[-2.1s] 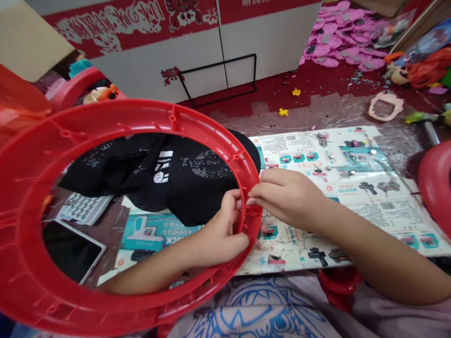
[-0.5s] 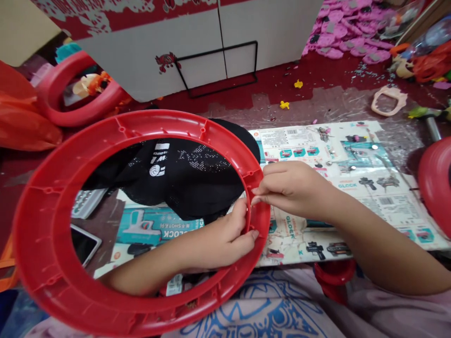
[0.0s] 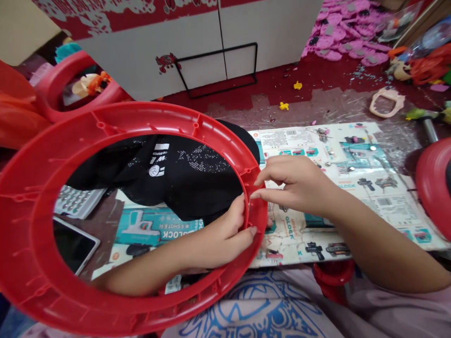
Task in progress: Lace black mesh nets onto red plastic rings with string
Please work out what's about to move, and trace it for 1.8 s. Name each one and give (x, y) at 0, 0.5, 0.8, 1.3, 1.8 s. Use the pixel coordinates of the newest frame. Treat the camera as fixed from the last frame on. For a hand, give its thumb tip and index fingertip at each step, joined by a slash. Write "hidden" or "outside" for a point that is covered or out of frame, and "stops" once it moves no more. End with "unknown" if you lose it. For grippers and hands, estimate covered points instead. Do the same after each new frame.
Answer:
large red plastic ring: (134, 118) (122, 125) (120, 124) (117, 131) (122, 128)
left hand: (259, 228)/(263, 195) (250, 220)/(257, 197) (249, 220)/(255, 195) (250, 218)/(255, 202) (248, 218)/(254, 207)
right hand: (253, 194)/(259, 191) (257, 198)/(255, 203) (255, 202)/(249, 202) (254, 201)/(262, 207) (254, 200)/(259, 207)

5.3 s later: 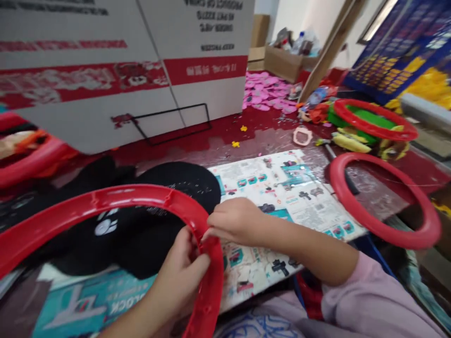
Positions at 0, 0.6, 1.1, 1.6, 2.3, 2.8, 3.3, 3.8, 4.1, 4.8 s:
large red plastic ring: (113, 197) (69, 212) (76, 212) (81, 212) (93, 202) (104, 202) (101, 207) (107, 210) (101, 207) (95, 209)
right hand: (202, 236)/(214, 228) (209, 237)/(214, 240) unknown

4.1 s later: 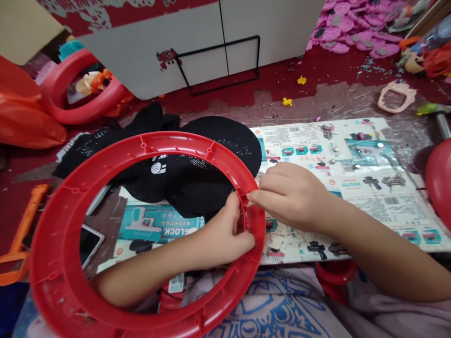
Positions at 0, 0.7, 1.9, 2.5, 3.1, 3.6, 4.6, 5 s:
large red plastic ring: (151, 145) (146, 145) (156, 146) (152, 141) (157, 147) (170, 150) (161, 147) (163, 149)
left hand: (252, 235)/(254, 202) (252, 217)/(251, 194) (255, 210)/(250, 193) (259, 234)/(258, 205) (251, 232)/(250, 208) (266, 230)/(260, 209) (259, 245)/(265, 223) (259, 249)/(263, 227)
right hand: (257, 194)/(260, 199) (250, 201)/(257, 201) (250, 201)/(252, 202) (252, 197)/(252, 202) (255, 199)/(252, 204) (255, 202)/(255, 206) (258, 206)/(254, 217) (258, 209)/(257, 216)

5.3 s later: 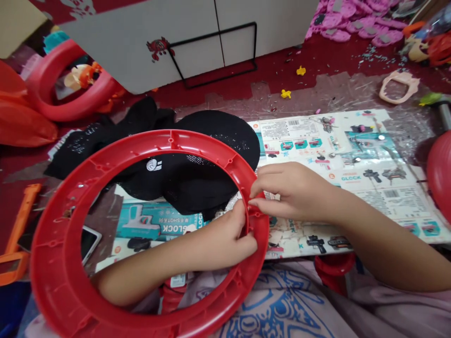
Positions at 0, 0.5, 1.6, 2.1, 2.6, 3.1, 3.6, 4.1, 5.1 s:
large red plastic ring: (151, 144) (144, 147) (157, 146) (162, 146) (170, 147) (157, 144) (165, 148) (158, 150) (167, 151)
left hand: (253, 238)/(261, 215) (253, 238)/(261, 215) (262, 244)/(269, 219) (261, 241)/(264, 214) (263, 211)/(254, 195) (252, 223)/(252, 205) (258, 231)/(256, 205) (255, 222)/(254, 198) (261, 215)/(256, 200)
right hand: (256, 200)/(255, 204) (253, 204)/(254, 206) (256, 204)/(258, 209) (262, 202)/(262, 211) (259, 207)/(259, 215) (253, 197)/(252, 202) (253, 197)/(253, 202) (254, 199)/(261, 201) (255, 200)/(255, 207)

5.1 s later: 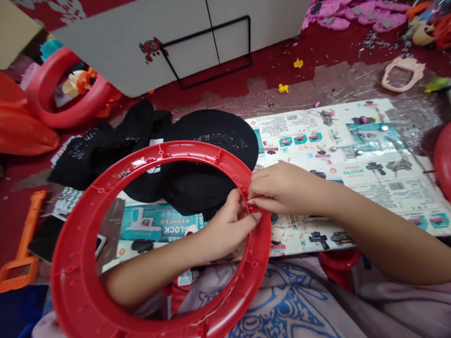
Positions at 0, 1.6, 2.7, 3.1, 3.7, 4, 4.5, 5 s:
large red plastic ring: (163, 152) (161, 150) (163, 154) (157, 147) (157, 149) (158, 150) (171, 149) (171, 145)
left hand: (261, 213)/(255, 198) (257, 211)/(253, 195) (256, 209)/(251, 194) (257, 230)/(259, 205) (258, 233)/(258, 217) (259, 231)/(261, 208) (268, 214)/(260, 197) (253, 213)/(251, 193)

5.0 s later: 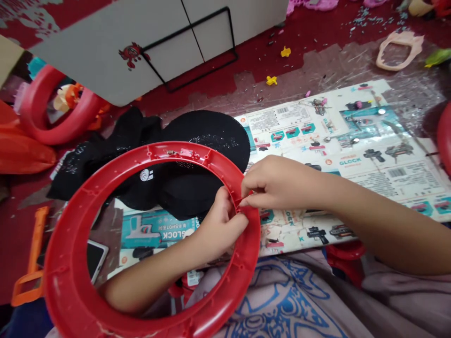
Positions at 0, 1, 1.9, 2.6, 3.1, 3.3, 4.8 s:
large red plastic ring: (155, 153) (151, 158) (148, 155) (148, 158) (139, 158) (139, 157) (156, 160)
left hand: (248, 213)/(244, 193) (252, 210)/(242, 190) (253, 225)/(253, 198) (252, 207)/(246, 191) (248, 229)/(251, 202) (250, 232)/(254, 197) (254, 206)/(250, 192)
right hand: (249, 199)/(250, 204) (241, 195)/(246, 198) (243, 193)/(242, 202) (240, 194)/(243, 198) (240, 191)/(237, 197) (243, 196)/(242, 202) (250, 197)/(251, 207)

